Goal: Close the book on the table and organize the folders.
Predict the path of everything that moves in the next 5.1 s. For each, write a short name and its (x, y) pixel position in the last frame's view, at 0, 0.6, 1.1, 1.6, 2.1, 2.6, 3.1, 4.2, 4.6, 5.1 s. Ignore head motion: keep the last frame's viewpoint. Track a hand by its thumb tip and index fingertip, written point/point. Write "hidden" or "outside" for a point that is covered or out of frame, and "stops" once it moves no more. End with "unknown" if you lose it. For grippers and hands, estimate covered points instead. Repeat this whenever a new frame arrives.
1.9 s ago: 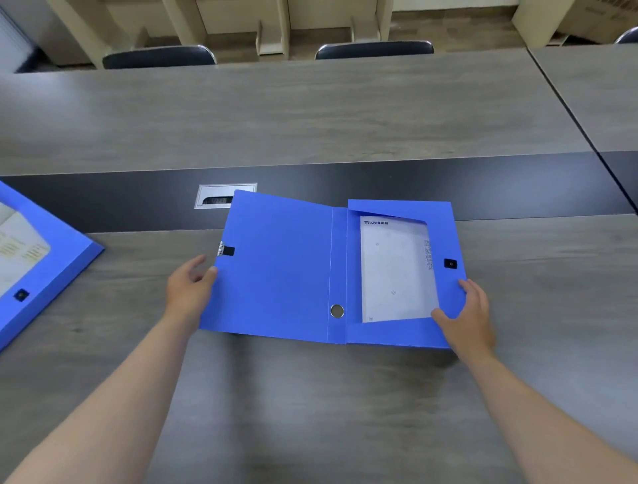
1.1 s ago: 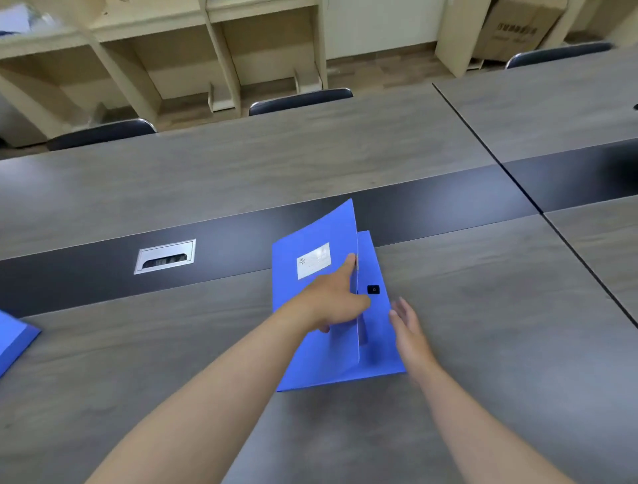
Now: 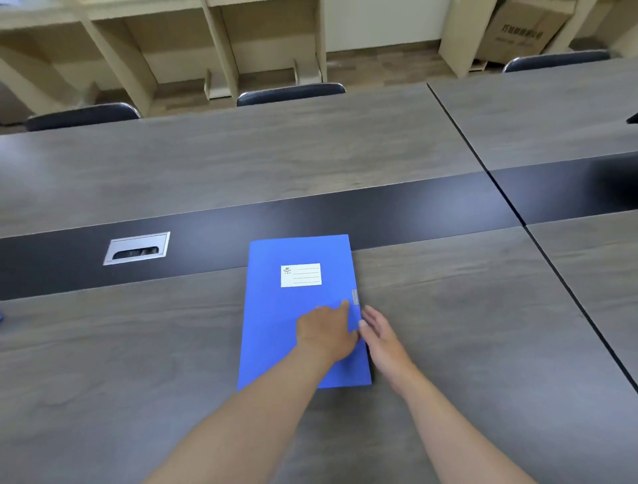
blue box folder: (302, 309) (208, 294) stops
left hand: (359, 325)/(346, 296) (83, 390)/(64, 366) outside outside outside outside outside outside outside outside
right hand: (359, 321)/(363, 307) (231, 322)/(245, 294) outside outside outside outside outside outside outside outside

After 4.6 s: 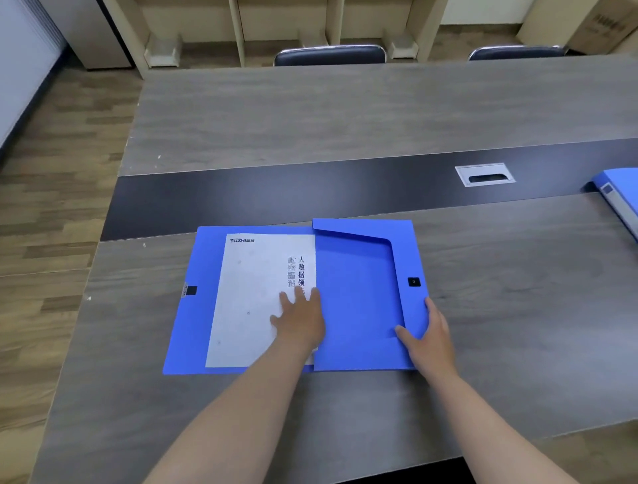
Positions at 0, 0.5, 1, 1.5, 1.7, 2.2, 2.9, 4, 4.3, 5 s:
blue box folder: (324, 297) (323, 298) (317, 299) (315, 299) (317, 297) (317, 295) (360, 294) (363, 293) (368, 294) (387, 295)
white booklet with photo pages: (264, 297) (267, 294) (327, 296) (362, 290) (362, 290) (362, 290) (362, 290) hidden hidden hidden
left hand: (308, 318)/(312, 292) (249, 320)/(215, 299) (308, 321)/(277, 281) (341, 322)/(321, 284) (292, 308)/(274, 280) (188, 312)/(157, 294) (320, 286)/(338, 221) (442, 313)/(426, 276) (361, 281)/(330, 260) (364, 303)/(342, 289)
right hand: (398, 325)/(429, 298) (398, 325)/(430, 299) (400, 325)/(430, 297) (400, 325)/(430, 297) (400, 325)/(431, 298) (398, 326)/(429, 298) (402, 324)/(427, 298) (451, 296)/(425, 304) (427, 306)/(432, 297) (431, 321)/(439, 309)

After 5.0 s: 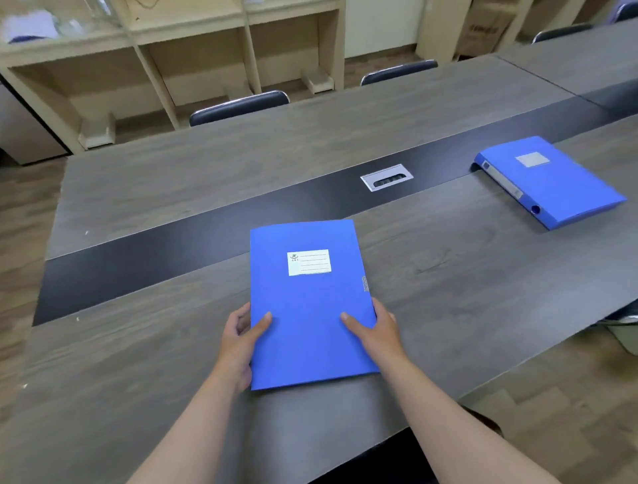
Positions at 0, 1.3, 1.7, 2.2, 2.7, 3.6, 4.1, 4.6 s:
blue box folder: (548, 180) (548, 180) (548, 180) (548, 180) (548, 180) outside outside outside
blue box folder: (311, 302) outside outside (600, 152) (567, 166) outside outside outside
left hand: (273, 314)/(260, 307) outside/(631, 235) (632, 185)/(597, 171) (583, 159)/(556, 152) (556, 178)/(534, 171) (628, 164)/(609, 152) outside outside
right hand: (340, 314)/(352, 302) outside outside (629, 161)/(632, 152) (596, 173)/(588, 167) outside outside outside

